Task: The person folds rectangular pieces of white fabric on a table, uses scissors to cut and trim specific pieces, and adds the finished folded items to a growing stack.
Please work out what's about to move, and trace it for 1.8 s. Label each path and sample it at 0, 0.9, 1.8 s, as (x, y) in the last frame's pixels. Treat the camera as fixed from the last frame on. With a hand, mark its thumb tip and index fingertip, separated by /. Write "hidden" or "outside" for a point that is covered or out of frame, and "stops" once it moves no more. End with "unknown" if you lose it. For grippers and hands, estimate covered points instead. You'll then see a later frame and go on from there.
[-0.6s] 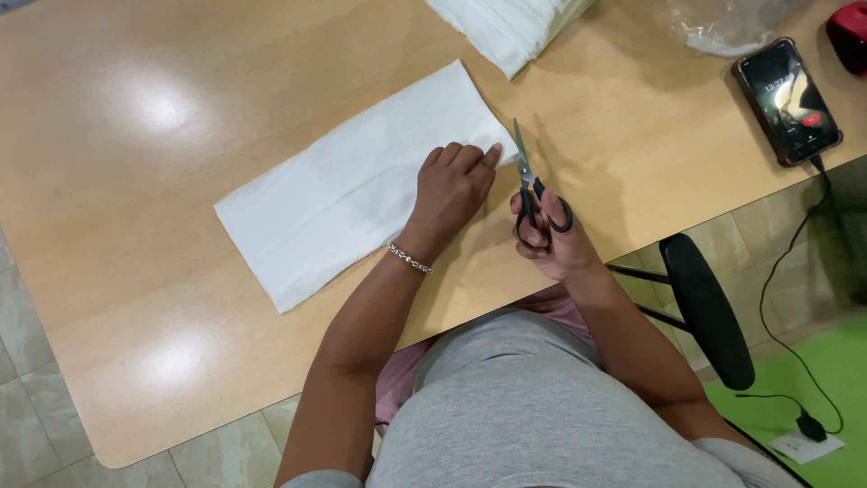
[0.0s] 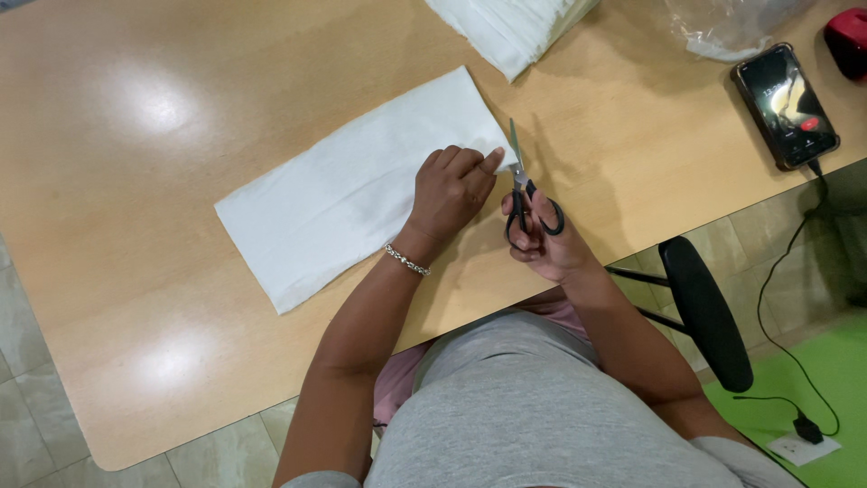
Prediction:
black-handled scissors: (523, 184) (516, 172) (517, 158)
left hand: (490, 167)/(499, 154) (493, 175)/(499, 162) (492, 185)/(500, 172)
right hand: (539, 190)/(506, 208) (529, 174)/(500, 195) (517, 153)/(508, 186)

